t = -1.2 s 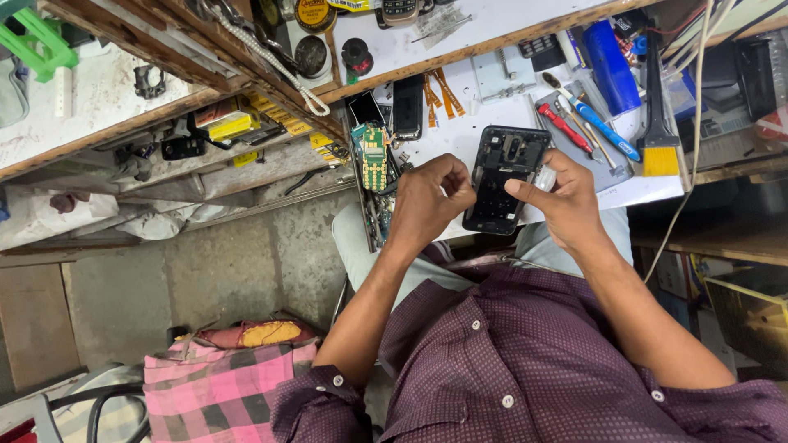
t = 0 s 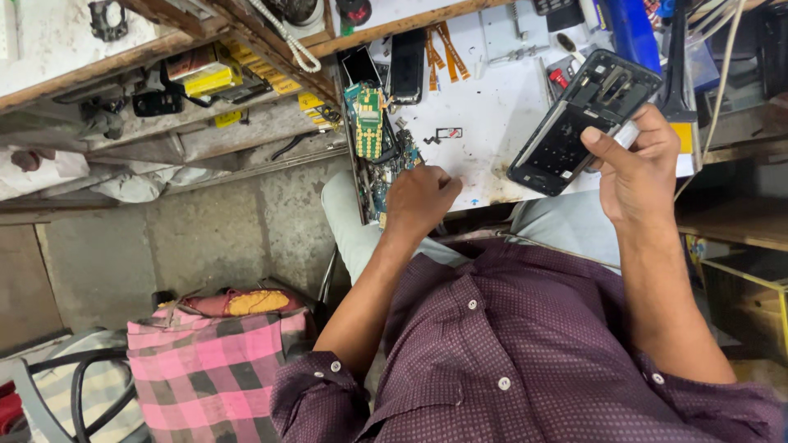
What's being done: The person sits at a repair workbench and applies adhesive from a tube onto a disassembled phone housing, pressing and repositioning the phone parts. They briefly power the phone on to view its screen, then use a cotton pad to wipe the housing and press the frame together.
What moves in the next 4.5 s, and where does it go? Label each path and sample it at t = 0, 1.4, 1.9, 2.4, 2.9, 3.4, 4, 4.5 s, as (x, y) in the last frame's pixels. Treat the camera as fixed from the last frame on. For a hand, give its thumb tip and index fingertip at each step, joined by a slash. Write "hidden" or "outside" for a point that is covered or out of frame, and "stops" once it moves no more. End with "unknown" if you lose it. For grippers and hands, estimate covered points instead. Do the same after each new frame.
black phone housing: (585, 122) (478, 139) stops
adhesive tube: (627, 135) (564, 141) (524, 149) (518, 146) (518, 147) (521, 145) (527, 145) (530, 144)
left hand: (458, 182)/(446, 188) (463, 162)/(456, 160) (466, 161)/(460, 159) (467, 161)/(461, 159) (467, 162)/(462, 159) (468, 162)/(462, 160) (468, 163)/(462, 161) (469, 154)/(463, 153)
right hand: (586, 134)/(605, 109) (562, 150)/(570, 125) (517, 151)/(523, 128) (512, 150)/(518, 127) (515, 149)/(517, 129) (517, 148)/(519, 128) (525, 146)/(525, 126) (527, 145)/(528, 124)

